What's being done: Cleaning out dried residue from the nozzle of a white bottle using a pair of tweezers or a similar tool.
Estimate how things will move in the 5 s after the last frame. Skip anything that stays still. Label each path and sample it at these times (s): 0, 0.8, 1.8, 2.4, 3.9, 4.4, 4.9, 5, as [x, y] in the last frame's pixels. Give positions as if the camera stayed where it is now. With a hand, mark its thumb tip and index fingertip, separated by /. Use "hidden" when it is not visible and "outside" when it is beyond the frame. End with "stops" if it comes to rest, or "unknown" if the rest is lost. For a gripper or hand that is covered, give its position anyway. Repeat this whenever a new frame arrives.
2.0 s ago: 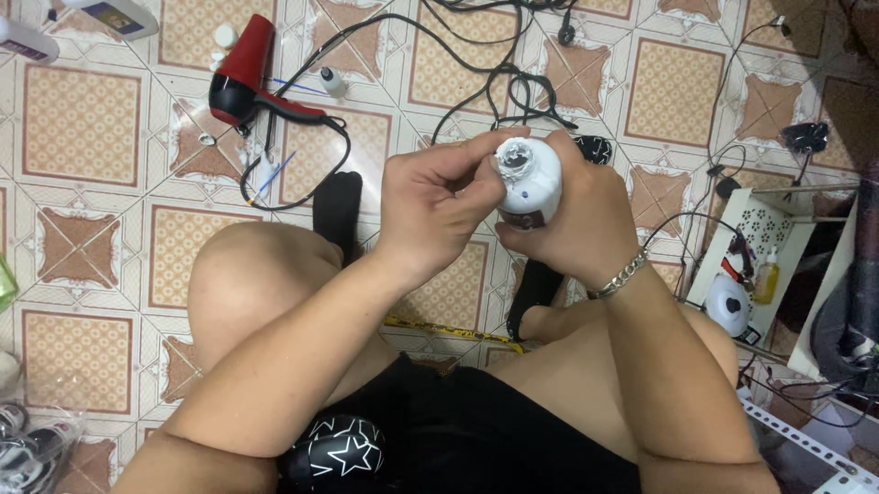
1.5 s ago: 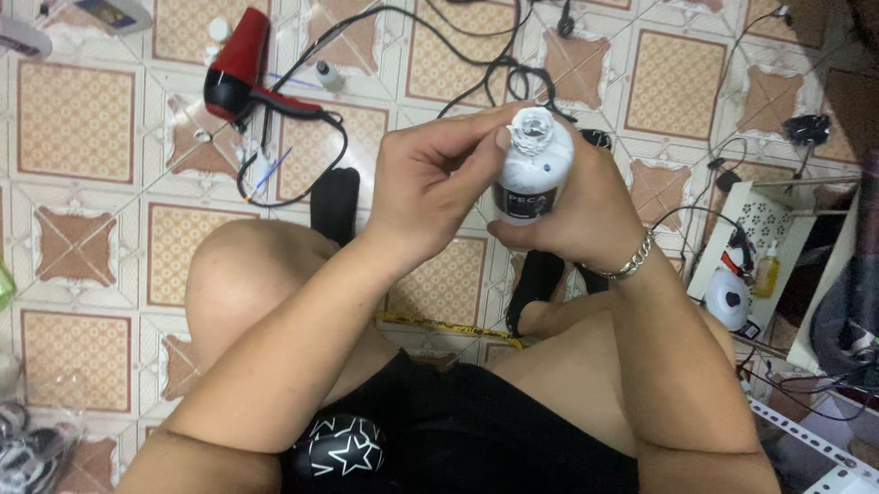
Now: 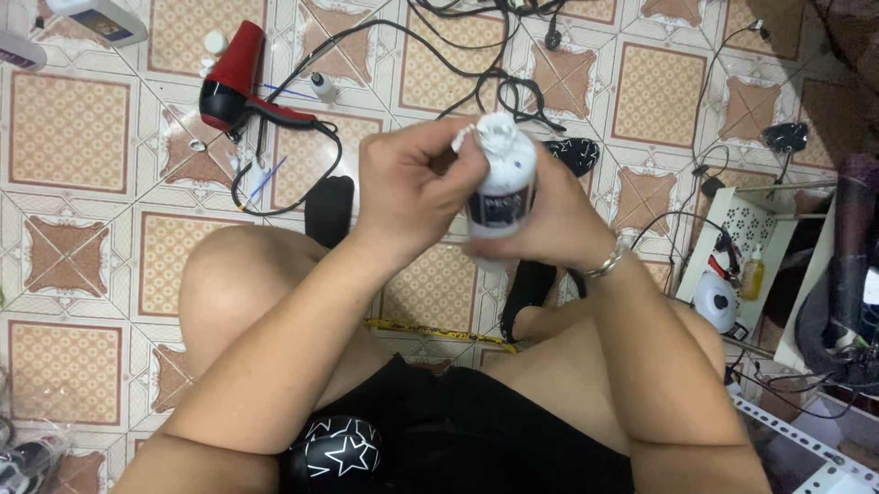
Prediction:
white plastic bottle with dark label: [500, 185] [506, 176] [523, 201] [522, 205] [549, 177] [536, 177] [502, 212] [501, 209]
left hand: [481, 138]/[490, 118] [485, 153]/[496, 117] [485, 165]/[502, 130] [484, 173]/[497, 139] [435, 207]/[441, 206] [494, 165]/[501, 123] [518, 194]/[510, 108] [515, 196]/[509, 105]
right hand: [471, 245]/[487, 141] [462, 201]/[515, 139] [492, 246]/[506, 147] [494, 249]/[501, 166] [496, 178]/[559, 124] [495, 212]/[522, 138] [486, 265]/[470, 148] [486, 263]/[469, 158]

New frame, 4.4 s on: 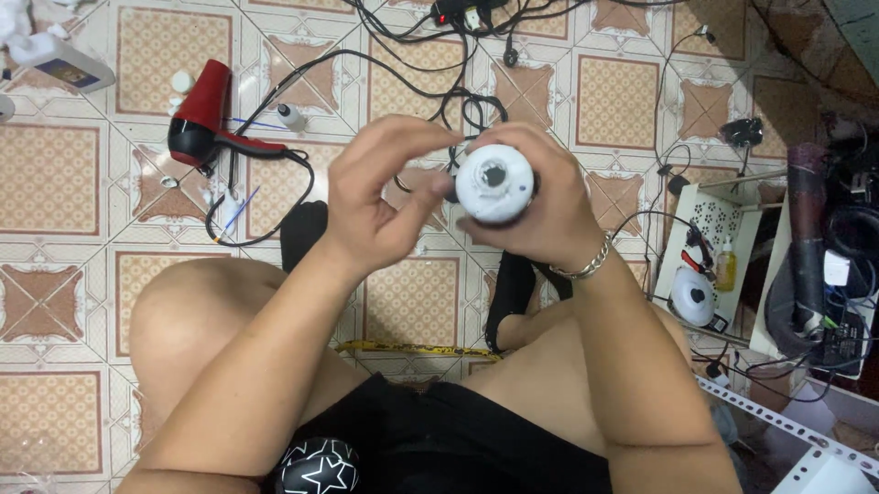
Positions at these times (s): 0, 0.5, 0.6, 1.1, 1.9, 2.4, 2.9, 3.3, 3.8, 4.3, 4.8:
white plastic bottle with dark label: [496, 185] [463, 222] [463, 219] [451, 196] [360, 156] [338, 149] [322, 136] [370, 160] [357, 150] [339, 145] [339, 147]
black tweezers: hidden hidden hidden hidden [482, 193] [469, 187] [460, 195] [509, 187] [470, 188] [463, 191] [455, 195]
left hand: [450, 178]/[451, 137] [473, 204]/[458, 123] [471, 206]/[458, 120] [485, 225]/[455, 154] [415, 145]/[385, 137] [400, 139]/[388, 143] [399, 149]/[395, 148] [411, 151]/[371, 142] [402, 138]/[384, 138] [403, 155]/[405, 147] [398, 165]/[402, 157]
right hand: [461, 222]/[477, 150] [455, 274]/[431, 162] [456, 272]/[431, 172] [449, 264]/[439, 162] [480, 199]/[494, 177] [481, 190]/[482, 168] [464, 198]/[469, 191] [500, 188]/[515, 171] [474, 188]/[484, 178] [507, 177]/[477, 179] [496, 197]/[471, 195]

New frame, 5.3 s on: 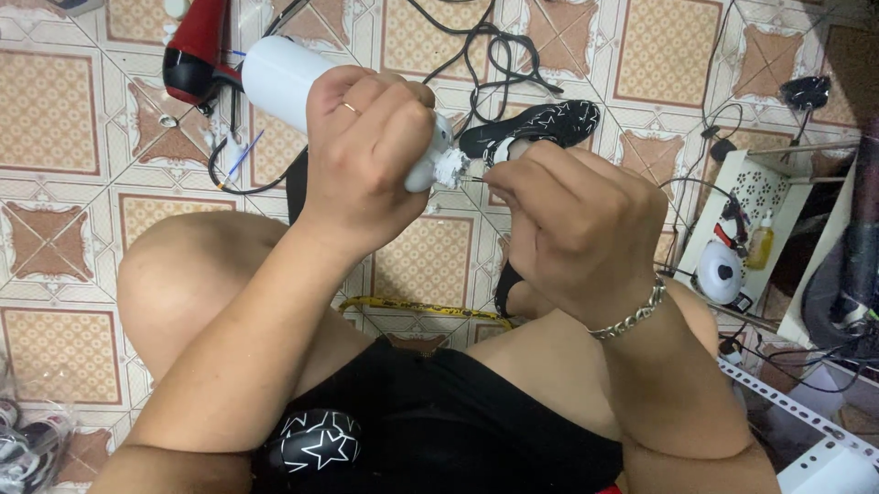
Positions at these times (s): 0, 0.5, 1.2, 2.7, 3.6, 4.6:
white plastic bottle with dark label: [349, 111] [336, 112] [379, 133] [354, 106] [364, 112] [440, 149]
black tweezers: [477, 178] [471, 169] [510, 184] [513, 177] [520, 184] hidden
left hand: [413, 146]/[418, 140] [414, 141]/[421, 136] [436, 137]/[410, 124] [428, 133]/[428, 134] [435, 116]/[421, 118] [502, 199]/[404, 118]
right hand: [517, 173]/[503, 185] [514, 177]/[490, 178] [495, 185]/[499, 176] [497, 179]/[493, 171] [501, 181]/[513, 173] [425, 202]/[484, 112]

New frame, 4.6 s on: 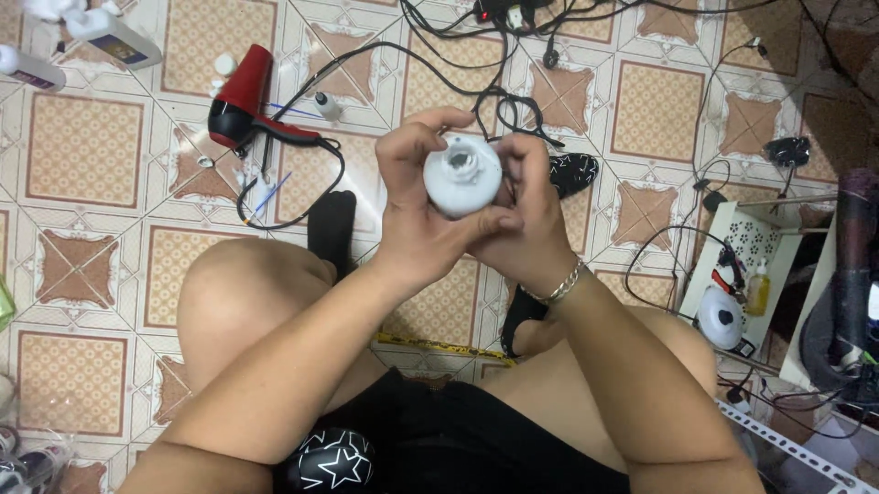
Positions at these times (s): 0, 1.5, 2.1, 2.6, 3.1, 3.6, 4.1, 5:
white plastic bottle with dark label: [461, 178] [502, 230] [508, 213] [501, 237] [509, 213] [504, 231] [506, 235] [494, 245]
left hand: [516, 223]/[435, 151] [496, 221]/[492, 210] [492, 222]/[498, 191] [502, 239]/[492, 218] [497, 216]/[500, 193] [498, 236]/[489, 221] [499, 239]/[492, 212] [501, 235]/[488, 205]
right hand: [444, 226]/[500, 149] [483, 274]/[488, 210] [485, 258]/[503, 186] [484, 283]/[490, 208] [490, 256]/[506, 191] [493, 277]/[495, 212] [494, 290]/[497, 225] [492, 300]/[469, 191]

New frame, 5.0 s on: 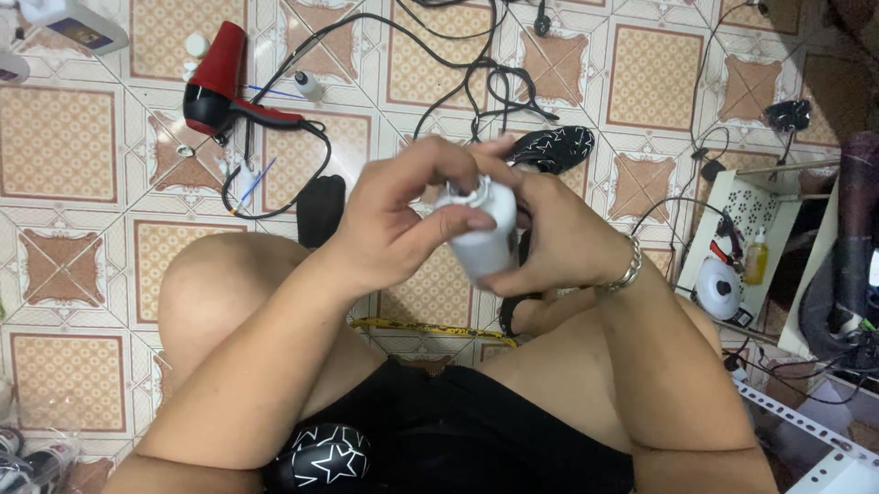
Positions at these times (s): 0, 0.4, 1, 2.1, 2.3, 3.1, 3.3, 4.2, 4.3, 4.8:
white plastic bottle with dark label: [483, 233] [475, 201] [492, 236] [501, 241] [500, 244] [503, 225] [506, 196] [496, 187] stops
left hand: [488, 224]/[473, 192] [493, 203]/[465, 184] [515, 242]/[487, 227] [483, 229]/[485, 199] [484, 237]/[484, 211] [493, 232]/[459, 214] [480, 197]/[471, 168] [468, 180]/[457, 181] [468, 178]/[460, 178] [466, 182]/[451, 187]
right hand: [483, 291]/[455, 177] [437, 239]/[462, 162] [458, 248]/[463, 201] [489, 294]/[485, 249] [491, 297]/[480, 232] [478, 266]/[482, 209] [472, 226]/[496, 149] [459, 190]/[502, 147] [461, 192]/[507, 147] [470, 220]/[502, 154]

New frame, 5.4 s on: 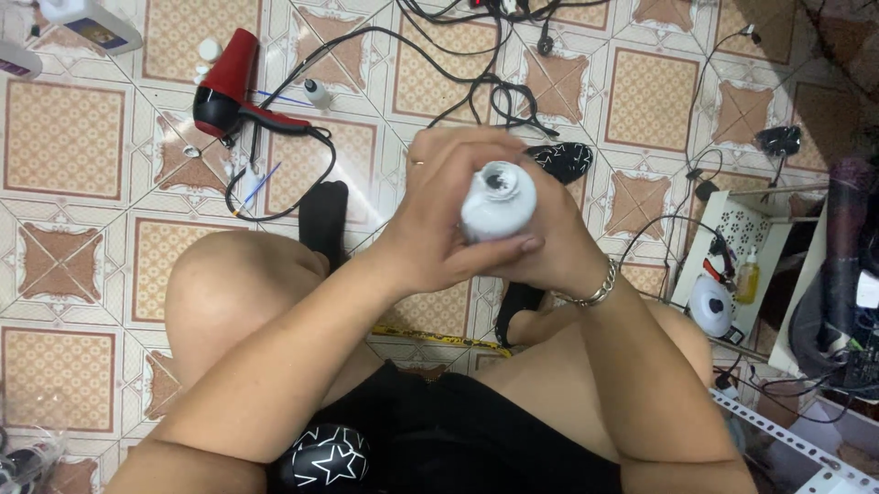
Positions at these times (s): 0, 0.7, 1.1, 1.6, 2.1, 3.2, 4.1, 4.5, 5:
white plastic bottle with dark label: [497, 204] [453, 206] [457, 211] [463, 228] [466, 256] [429, 176] [401, 170] [390, 177] [384, 178]
black tweezers: hidden [517, 174] [497, 175] [490, 184] [490, 192] [513, 176] [498, 168] [483, 168] [479, 168]
left hand: [531, 243]/[506, 160] [494, 199]/[473, 145] [498, 210]/[485, 163] [496, 230]/[490, 183] [499, 255]/[501, 203] [485, 188]/[462, 59] [445, 183]/[457, 87] [429, 161]/[446, 80] [428, 162]/[447, 86]
right hand: [464, 262]/[482, 159] [502, 179]/[510, 160] [491, 180]/[502, 164] [486, 185]/[505, 183] [490, 184]/[503, 188] [494, 187]/[514, 149] [511, 159]/[511, 153] [496, 159]/[496, 133] [505, 160]/[498, 154]

